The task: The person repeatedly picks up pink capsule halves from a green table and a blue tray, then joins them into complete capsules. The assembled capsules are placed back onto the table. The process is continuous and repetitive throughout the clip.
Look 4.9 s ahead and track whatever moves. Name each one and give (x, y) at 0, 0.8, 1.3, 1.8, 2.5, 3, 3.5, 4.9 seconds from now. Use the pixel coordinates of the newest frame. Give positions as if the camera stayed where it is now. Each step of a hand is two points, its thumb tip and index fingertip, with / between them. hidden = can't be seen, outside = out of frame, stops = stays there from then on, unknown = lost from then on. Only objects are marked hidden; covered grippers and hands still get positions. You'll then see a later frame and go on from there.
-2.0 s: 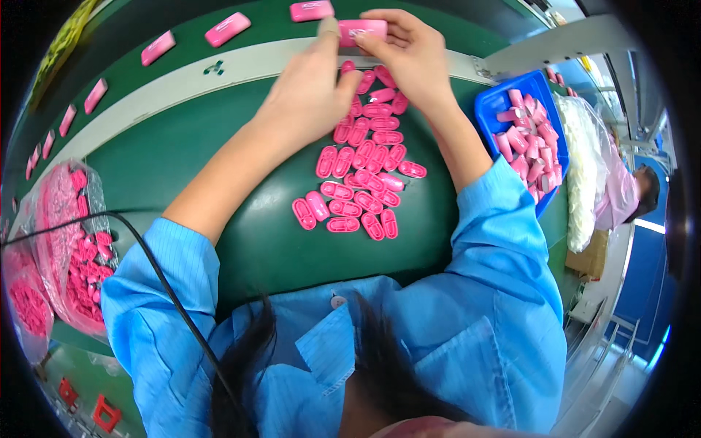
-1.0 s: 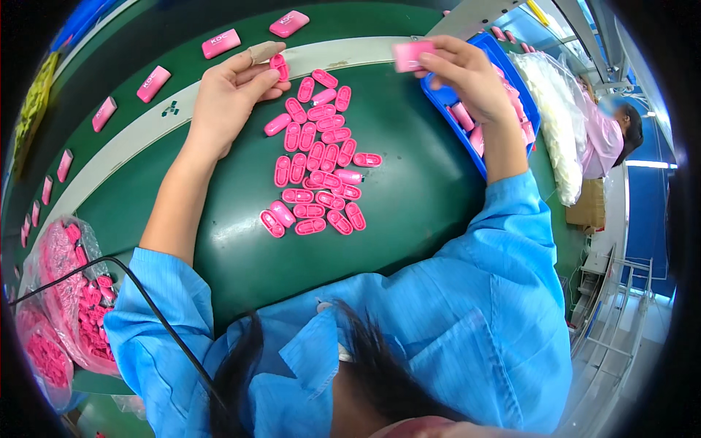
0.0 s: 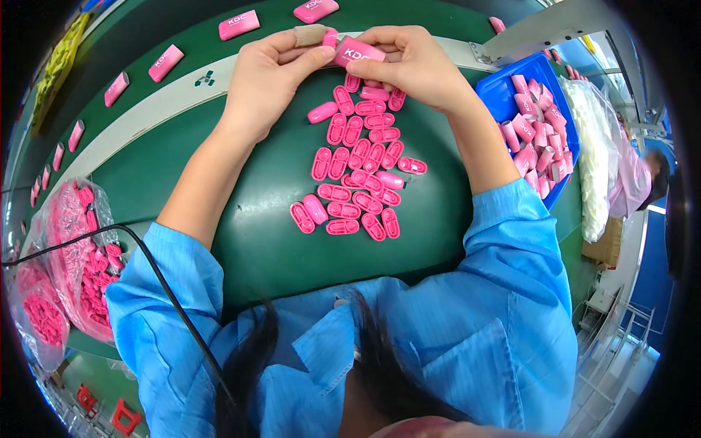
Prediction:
pink KDC shell: (359, 53) (348, 44) (378, 10) (348, 7) (348, 7) (339, 7) (358, 20) outside
pink KDC shell: hidden hidden hidden (521, 102) hidden hidden hidden (457, 64)
pink KDC shell: hidden hidden hidden hidden (473, 9) (473, 9) (473, 9) (418, 10)
pink oval cap: (330, 41) (322, 25) (316, 15) (316, 15) (285, 19) (303, 29) (318, 19) hidden
pink oval cap: (352, 81) (352, 81) (350, 71) (334, 55) (317, 79) (317, 79) (317, 79) (321, 66)
left hand: (331, 51)/(333, 33) (333, 68)/(330, 25) (351, 75)/(337, 62) (337, 53)/(342, 35) (290, 26)/(273, 17) (305, 39)/(302, 27) (318, 28)/(321, 16) (320, 74)/(325, 56)
right hand: (350, 67)/(350, 57) (350, 54)/(355, 39) (388, 1)/outside (515, 106)/(523, 91) (372, 7)/(384, 1) (327, 21)/(331, 6) (342, 35)/(337, 25) (414, 1)/outside

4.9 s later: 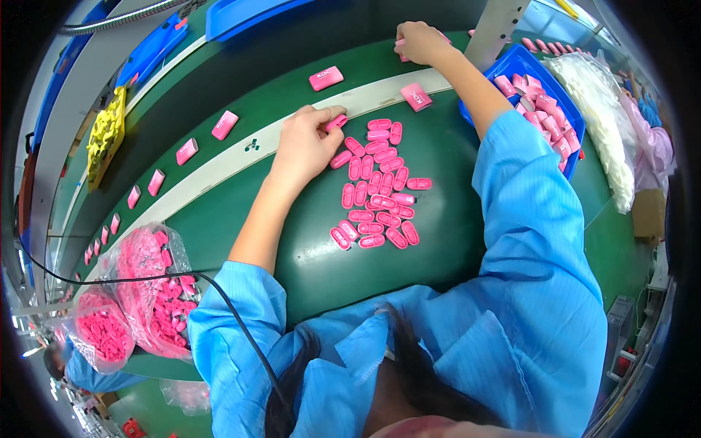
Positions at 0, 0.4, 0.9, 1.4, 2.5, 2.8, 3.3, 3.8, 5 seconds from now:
pink KDC shell: (416, 96) (416, 96) hidden hidden (373, 86) (355, 101) (354, 100) (342, 86) (286, 104)
pink KDC shell: (403, 48) (348, 91) (354, 95) (351, 98) (337, 74) stops
pink KDC shell: (449, 34) (449, 34) (449, 34) (449, 34) (449, 34) (449, 34) (449, 34) (449, 34) (351, 100)
pink oval cap: (335, 123) (334, 103) (331, 95) (334, 100) hidden hidden hidden hidden hidden
pink oval cap: (355, 146) (355, 146) (355, 146) (355, 146) (341, 101) (331, 101) (334, 99) hidden hidden
pink oval cap: (341, 159) (341, 159) (341, 159) (341, 159) (341, 159) (341, 159) (341, 159) (341, 159) (332, 100)
left hand: (336, 129)/(337, 113) (330, 97)/(331, 88) (332, 101)/(325, 86) (332, 110)/(330, 91) (342, 107)/(339, 89) (336, 106)/(330, 88) (338, 107)/(334, 93) (325, 109)/(320, 76) (338, 107)/(332, 95)
right hand: (397, 42)/(401, 38) (348, 97)/(348, 85) (355, 94)/(350, 89) (356, 102)/(352, 89) (376, 89)/(371, 73) (357, 100)/(352, 90) (360, 103)/(354, 88) (347, 85)/(348, 74) (356, 101)/(349, 87)

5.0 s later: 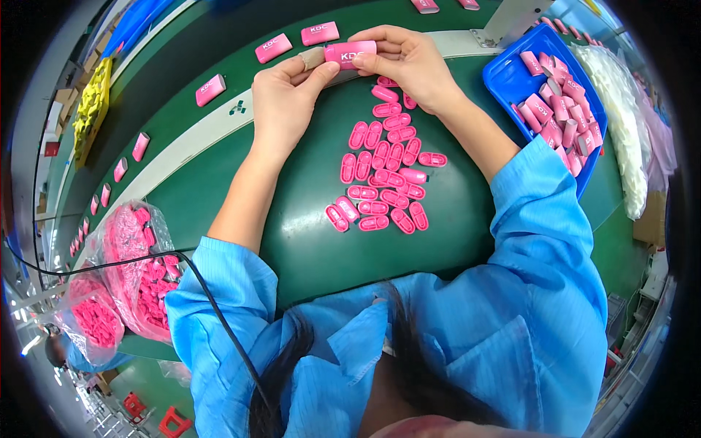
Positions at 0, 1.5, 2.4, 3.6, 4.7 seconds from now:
pink KDC shell: (350, 55) (321, 35) stops
pink KDC shell: (425, 5) (400, 13) (385, 42) (382, 19) (332, 48)
pink oval cap: (326, 55) (304, 47) stops
pink oval cap: hidden hidden hidden (295, 109) (311, 52)
pile of pink oval caps: (387, 166) (387, 166) (383, 127) stops
left hand: (334, 65)/(328, 52) (365, 67)/(364, 57) (395, 205)/(423, 191) (298, 119)/(299, 95) (319, 61)/(309, 48)
right hand: (357, 58)/(349, 42) (388, 15)/(400, 9) (378, 44)/(381, 28) (377, 25)/(375, 11) (341, 55)/(336, 40)

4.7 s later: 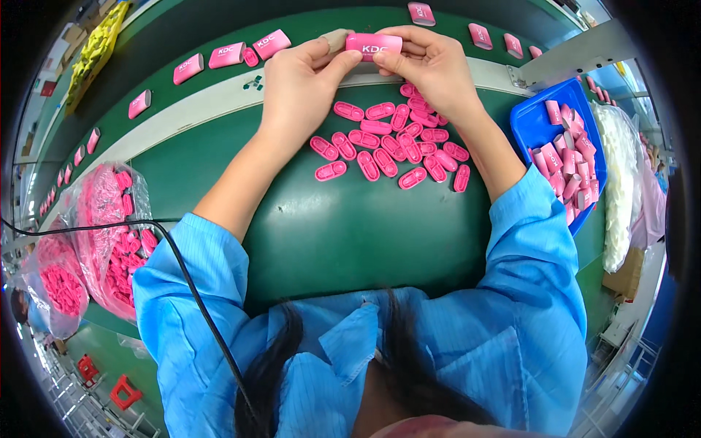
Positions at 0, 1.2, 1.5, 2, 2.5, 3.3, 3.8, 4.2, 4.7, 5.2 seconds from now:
pink KDC shell: (271, 44) (279, 22) (394, 40) (565, 139) hidden hidden hidden hidden hidden hidden
pink KDC shell: (373, 46) (247, 51) (221, 56) stops
pink KDC shell: (421, 13) (421, 13) (421, 13) (421, 13) (353, 13) (392, 43) (390, 45) (377, 40) (317, 18) (317, 18)
pink KDC shell: (480, 36) (480, 36) (480, 36) (480, 36) (480, 36) (480, 36) (480, 36) (480, 36) (368, 29) (381, 48)
pink oval cap: (250, 56) (270, 59) (335, 83) (353, 77) (352, 61) (351, 35) (366, 41) hidden hidden hidden
pink oval cap: (380, 111) (380, 111) (380, 111) (380, 111) (380, 111) (380, 111) (380, 111) (380, 111) (387, 107) (356, 44)
left hand: (357, 55)/(347, 38) (262, 70)/(255, 57) (318, 85)/(315, 75) (343, 77)/(352, 68) (340, 97)/(352, 83) (346, 39)/(352, 32) (363, 54)/(356, 35) (349, 54)/(346, 27) (384, 106)/(378, 93) (358, 50)/(357, 34)
right hand: (380, 55)/(377, 38) (274, 33)/(279, 13) (395, 49)/(392, 29) (565, 135)/(571, 122) (358, 7)/(365, 5) (393, 50)/(386, 39) (391, 54)/(386, 34) (379, 45)/(377, 37) (360, 16)/(368, 7) (387, 53)/(385, 37)

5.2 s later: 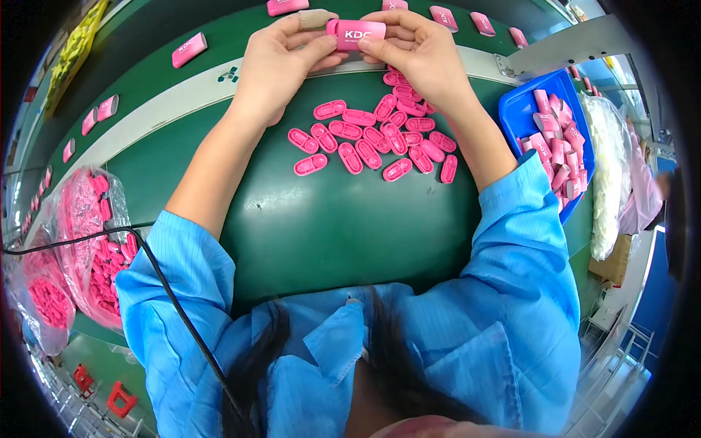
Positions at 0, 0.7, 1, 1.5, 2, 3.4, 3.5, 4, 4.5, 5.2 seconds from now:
pink KDC shell: (360, 35) (366, 36) (322, 21) (150, 71) stops
pink KDC shell: (394, 4) (394, 4) (378, 7) (354, 11) (363, 42) (336, 40) (308, 31) (193, 47) stops
pink KDC shell: (444, 19) (444, 19) (444, 19) (444, 19) (444, 19) (444, 19) (444, 19) (347, 14) (364, 35) (351, 41)
pink oval cap: (330, 109) (330, 109) (330, 109) (330, 81) (334, 37) hidden hidden hidden hidden hidden
pink oval cap: (323, 137) (323, 137) (323, 137) (323, 137) (323, 137) (323, 137) (323, 137) (329, 110) (325, 105) (325, 105)
pink oval cap: (302, 140) (302, 140) (302, 140) (302, 140) (302, 140) (302, 140) (302, 140) (308, 131) (321, 35) (328, 37)
left hand: (335, 37)/(334, 21) (354, 52)/(341, 33) (314, 29)/outside (339, 80)/(343, 60) (334, 40)/(331, 18) (323, 57)/(326, 25) (304, 38)/(305, 2) (309, 133)/(319, 109) (325, 41)/(322, 20) (331, 51)/(324, 26)
right hand: (367, 40)/(366, 23) (375, 43)/(372, 24) (339, 21)/(339, 12) (352, 9)/outside (375, 45)/(370, 33) (355, 40)/(357, 19) (333, 31)/(338, 13) (345, 9)/(353, 0) (370, 40)/(364, 25) (365, 48)/(362, 27)

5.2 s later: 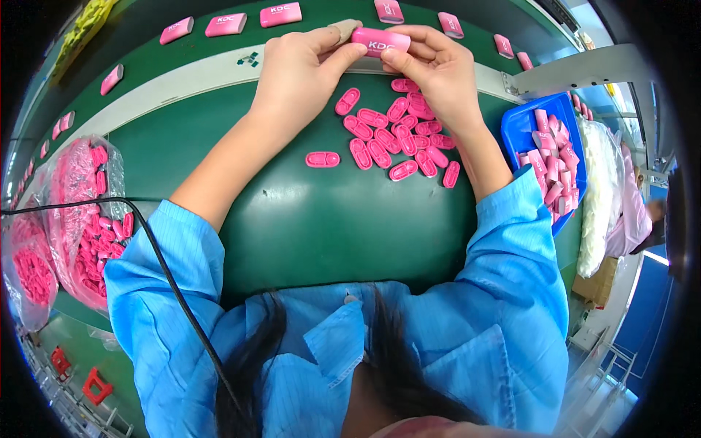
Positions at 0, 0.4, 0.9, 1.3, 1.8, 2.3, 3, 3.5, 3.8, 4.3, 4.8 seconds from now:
pink KDC shell: (381, 43) (373, 41) (315, 6) stops
pink KDC shell: (388, 10) (388, 10) (362, 8) (382, 30) (390, 45) (387, 45) (371, 35) (320, 11) stops
pink KDC shell: (450, 24) (450, 24) (450, 24) (450, 24) (450, 24) (450, 24) (450, 24) (363, 7) (391, 17) (398, 49) (403, 47)
pink oval cap: (347, 101) (347, 101) (348, 101) (348, 101) (356, 39) (359, 38) hidden hidden hidden hidden hidden
pink oval cap: (322, 159) (322, 159) (322, 159) (322, 159) (322, 159) (322, 159) (322, 159) (328, 161) (337, 100) (366, 39) (374, 40)
left hand: (357, 50)/(353, 27) (356, 55)/(354, 27) (342, 98)/(335, 74) (335, 110)/(336, 83) (356, 41)/(353, 31) (360, 47)/(353, 30) (358, 55)/(342, 12) (322, 172)/(330, 143) (342, 110)/(355, 82) (367, 44)/(369, 26) (374, 46)/(375, 26)
right hand: (388, 52)/(387, 32) (379, 52)/(383, 28) outside (386, 28)/(389, 26) (393, 47)/(387, 34) (391, 49)/(387, 35) (372, 36)/(375, 21) outside (393, 16)/(397, 14) (399, 51)/(395, 37) (406, 53)/(403, 34)

